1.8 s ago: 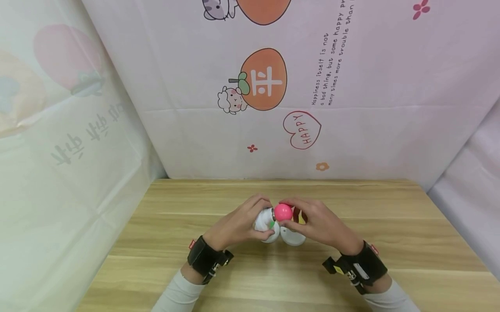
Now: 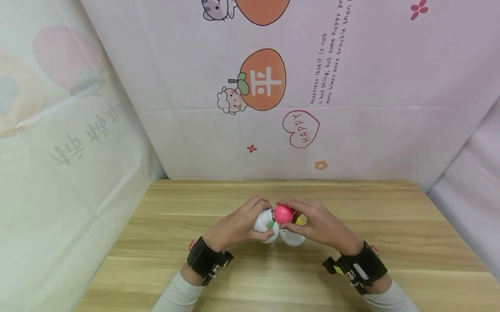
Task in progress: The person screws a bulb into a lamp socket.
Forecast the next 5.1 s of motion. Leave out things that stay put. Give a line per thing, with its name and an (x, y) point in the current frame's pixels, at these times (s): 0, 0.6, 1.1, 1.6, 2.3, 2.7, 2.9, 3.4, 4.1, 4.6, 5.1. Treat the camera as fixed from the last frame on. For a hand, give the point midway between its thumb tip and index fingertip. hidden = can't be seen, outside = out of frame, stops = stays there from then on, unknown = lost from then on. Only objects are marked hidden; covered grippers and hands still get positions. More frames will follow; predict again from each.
pink light bulb: (283, 214) (282, 213) (283, 216) (283, 216) (285, 217) (284, 216) (284, 215) (283, 212) (286, 225) (282, 237) (281, 243)
white round lamp socket: (263, 221) (264, 220) (264, 221) (264, 222) (265, 223) (264, 222) (265, 222) (267, 224) (280, 236) (277, 248) (277, 253)
right hand: (285, 218) (284, 218) (284, 219) (284, 219) (284, 220) (284, 219) (283, 217) (286, 214) (288, 228) (283, 239) (283, 244)

